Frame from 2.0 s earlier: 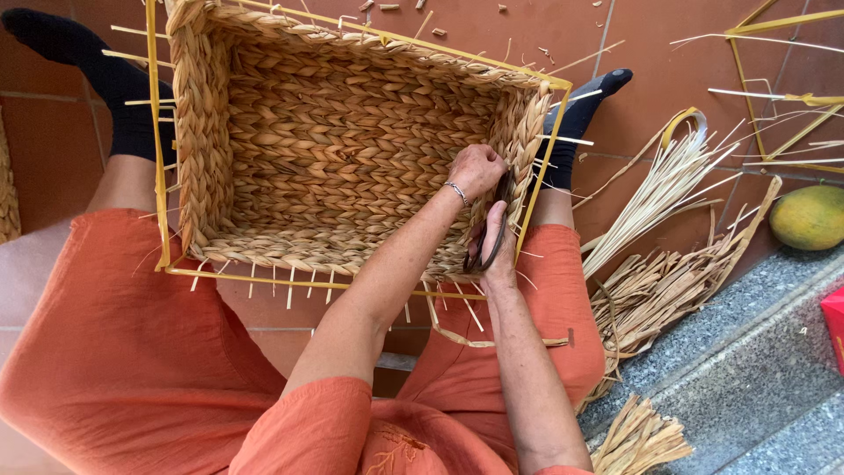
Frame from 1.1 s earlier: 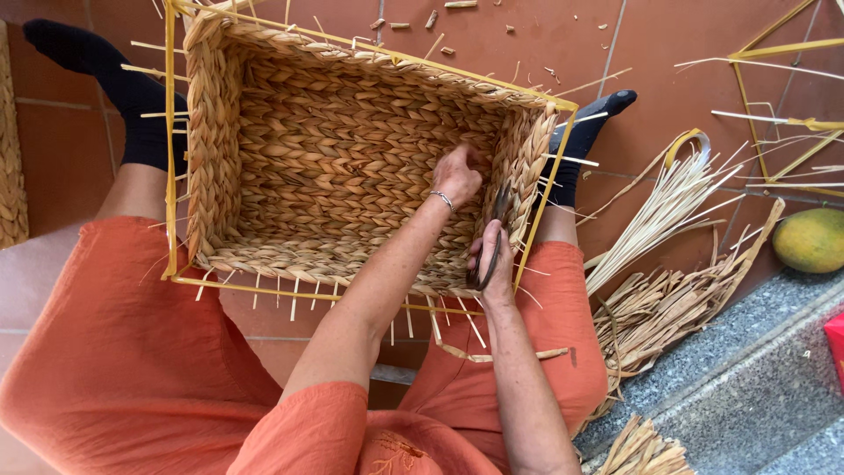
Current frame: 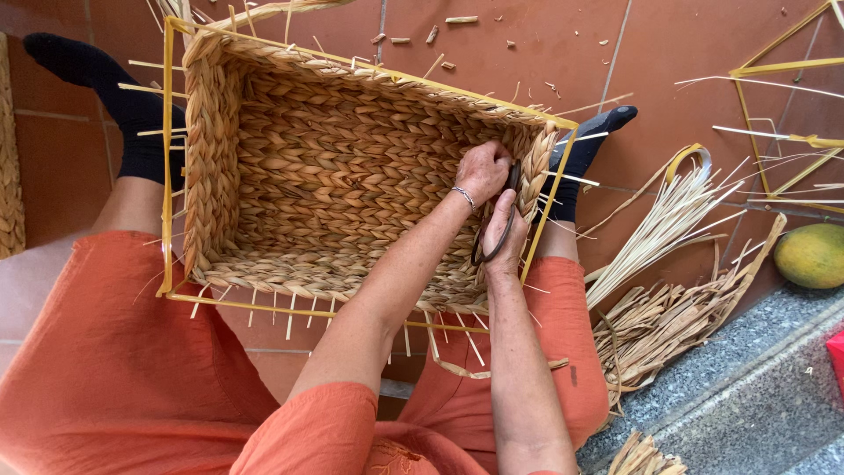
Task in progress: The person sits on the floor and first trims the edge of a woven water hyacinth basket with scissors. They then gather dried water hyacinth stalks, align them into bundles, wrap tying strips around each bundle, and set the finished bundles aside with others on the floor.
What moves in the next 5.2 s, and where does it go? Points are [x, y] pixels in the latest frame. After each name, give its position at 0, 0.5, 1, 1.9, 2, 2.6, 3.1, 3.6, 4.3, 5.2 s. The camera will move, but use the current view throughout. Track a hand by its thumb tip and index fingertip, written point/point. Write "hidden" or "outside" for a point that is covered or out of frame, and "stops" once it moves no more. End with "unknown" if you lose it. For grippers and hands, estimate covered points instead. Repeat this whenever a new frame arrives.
woven basket with yellow frame: [365, 168] [365, 168] [365, 168] [390, 193] [393, 194] [385, 171] [398, 75] [410, 5] outside outside
black metal scissors: [501, 215] [492, 233] [489, 238] [592, 315] [591, 315] [683, 371] [605, 204] [627, 141] [611, 166] [516, 386]
left hand: [507, 158]/[507, 156] [525, 143]/[523, 137] [516, 155]/[519, 146] [208, 298]/[188, 273] [230, 309]/[223, 284] [286, 262]/[271, 259] outside [186, 43]/outside [206, 38]/outside [446, 270]/[442, 269]
right hand: [510, 191]/[488, 197] [508, 203]/[482, 227] [510, 212]/[486, 224] [583, 299]/[590, 289] [583, 301]/[590, 289] [668, 342]/[680, 327] [574, 183]/[606, 160] [588, 125]/[622, 104] [581, 145]/[603, 123] [503, 434]/[539, 434]

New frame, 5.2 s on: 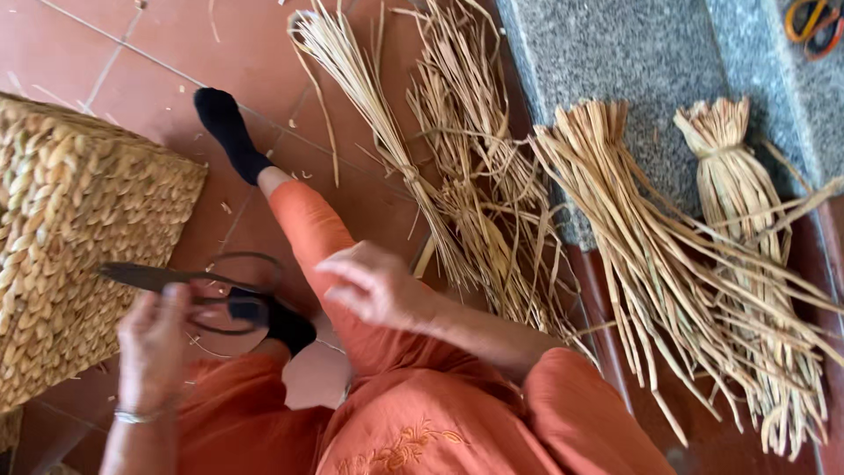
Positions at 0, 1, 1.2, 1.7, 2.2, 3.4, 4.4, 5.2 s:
black metal scissors: [191, 286] hidden hidden hidden hidden [31, 294] stops
loose bundle of long dried stalks: [633, 237] [633, 237] [633, 237] [656, 247] [691, 268] [731, 292] stops
thick tied bundle of dried stalks: [494, 244] [494, 244] [494, 244] [494, 244] [494, 244] [541, 252] [430, 209] [458, 258]
single curved dried stalk: hidden hidden hidden hidden hidden hidden [611, 200] outside
left hand: [179, 287]/[195, 286] [83, 200]/[98, 203] [94, 199]/[107, 200] [105, 207]/[115, 206] [127, 194]/[131, 197] [340, 232]/[350, 212] [416, 198]/[397, 156] [435, 263]/[462, 192]
right hand: [333, 292]/[325, 267] [479, 233]/[507, 211] [535, 223]/[596, 189] [572, 209]/[628, 173] [624, 220]/[694, 197] [521, 244]/[558, 214] [626, 257]/[626, 257] [479, 252]/[484, 249]

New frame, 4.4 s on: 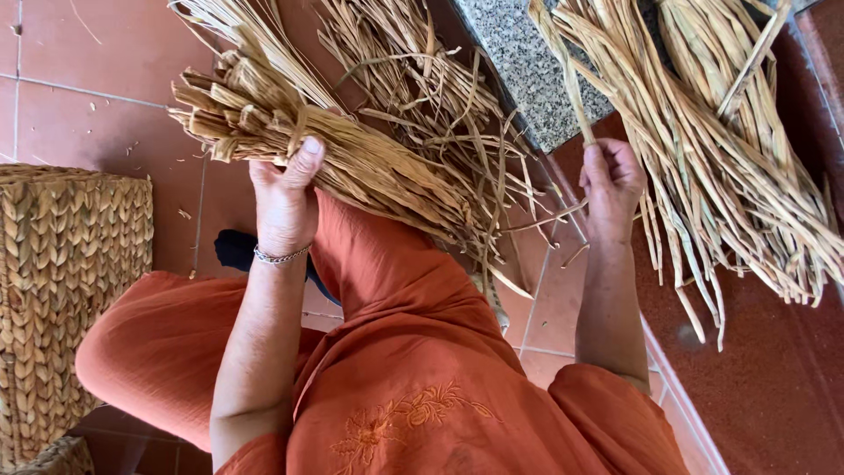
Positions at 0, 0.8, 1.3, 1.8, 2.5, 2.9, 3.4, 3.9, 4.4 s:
thick tied bundle of dried stalks: [336, 156] [359, 208] [322, 178] [801, 196] [774, 112] [764, 104] [779, 109] [764, 99] [733, 44]
single curved dried stalk: [572, 86] outside stops
left hand: [320, 148]/[294, 109] [352, 212]/[370, 128] [308, 189]/[323, 142] [315, 142]/[305, 96] [224, 171]/[216, 143] [230, 185]/[226, 167] [223, 191]/[219, 178] [233, 179]/[235, 166] [191, 128]/[195, 113]
right hand: [588, 144]/[588, 145] [430, 186]/[433, 181] [385, 281]/[383, 146] [733, 194]/[773, 138] [694, 71]/[761, 15] [701, 81]/[768, 40] [748, 50]/[769, 26] [723, 47]/[774, 31] [486, 88]/[486, 82]

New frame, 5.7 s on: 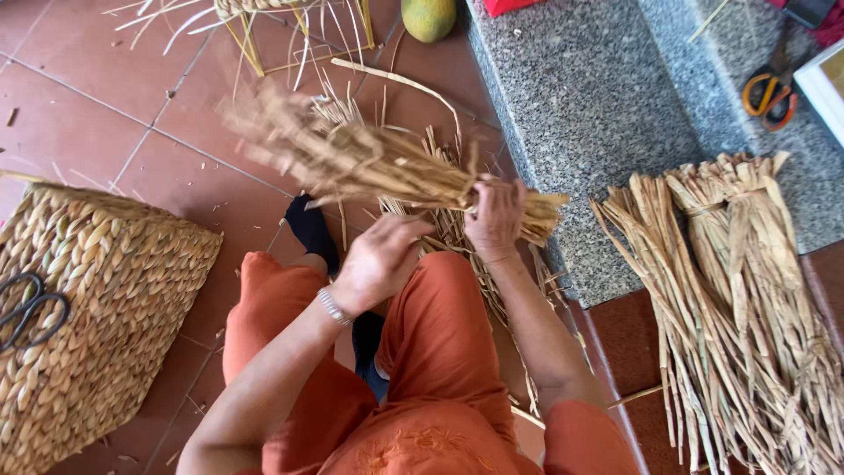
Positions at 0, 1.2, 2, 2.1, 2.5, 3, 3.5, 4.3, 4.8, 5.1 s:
tied bundle of brown dried stalks: [396, 165] [369, 198] [352, 235] [354, 237] [351, 227] [355, 247] [370, 251] [381, 246] [380, 241] [379, 254]
flat dried tying strip: hidden [369, 215] [379, 242] [381, 241] [363, 244] [384, 255] [405, 261] [396, 262] [396, 241] [374, 256]
left hand: [415, 247]/[423, 230] [370, 236]/[364, 198] [375, 275]/[377, 241] [377, 282]/[381, 247] [374, 268]/[373, 231] [383, 274]/[381, 243] [394, 294]/[397, 257] [397, 274]/[360, 213] [390, 272]/[331, 208] [420, 284]/[360, 235]
right hand: [468, 194]/[478, 187] [396, 238]/[415, 184] [398, 237]/[399, 225] [402, 230]/[402, 219] [402, 282]/[402, 271] [411, 246]/[417, 239] [398, 266]/[402, 250] [414, 259]/[409, 251] [418, 241]/[417, 223] [386, 245]/[384, 233]

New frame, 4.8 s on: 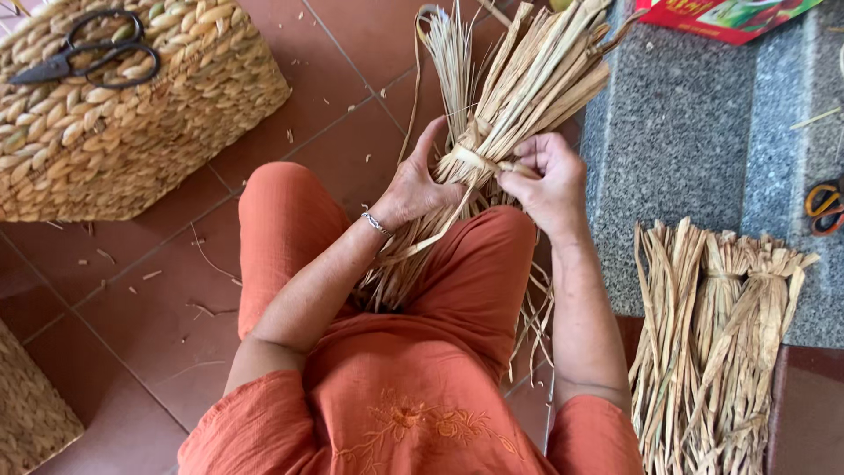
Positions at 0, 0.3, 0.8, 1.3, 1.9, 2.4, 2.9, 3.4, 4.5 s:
tied bundle of brown dried stalks: [472, 158] [468, 167] [457, 168] [467, 164] [471, 150] [465, 142] [467, 131] [443, 163] [479, 144]
flat dried tying strip: [491, 164] [483, 161] [472, 176] [480, 174] [491, 174] [513, 181] [453, 202] [600, 135] hidden
left hand: [468, 190]/[444, 106] [483, 216]/[450, 146] [478, 203]/[481, 169] [465, 200]/[465, 161] [468, 180]/[452, 133] [450, 164]/[446, 124] [445, 154]/[443, 97] [430, 157]/[452, 110] [454, 173]/[453, 110]
right hand: [510, 173]/[520, 156] [502, 155]/[503, 144] [481, 182]/[495, 167] [491, 183]/[493, 177] [499, 175]/[506, 173] [517, 179]/[525, 183] [459, 233]/[456, 238] [734, 169]/[703, 175] [480, 134]/[489, 113]

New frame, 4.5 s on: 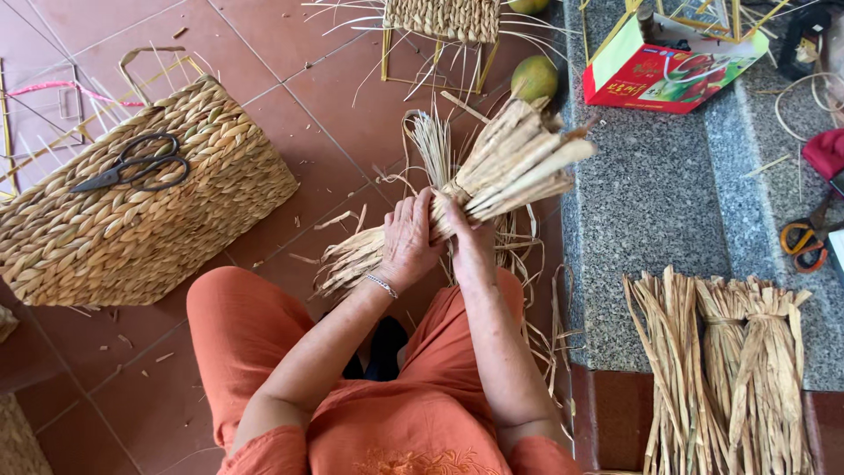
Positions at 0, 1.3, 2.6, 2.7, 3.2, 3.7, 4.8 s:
tied bundle of brown dried stalks: [451, 211] [327, 152] [336, 209] stops
handful of dried stalks: hidden [576, 232] [504, 239] [504, 242] [484, 251] [461, 259] [498, 267]
left hand: [437, 239]/[428, 186] [357, 157]/[353, 125] [469, 292]/[465, 232] [472, 273]/[468, 222] [459, 197]/[461, 208] [447, 193]/[451, 200] unknown
right hand: [452, 203]/[461, 186] [589, 207]/[586, 209] [507, 223]/[506, 203] [505, 228]/[502, 213] [491, 239]/[475, 218] [459, 250]/[455, 236] [497, 249]/[495, 237]

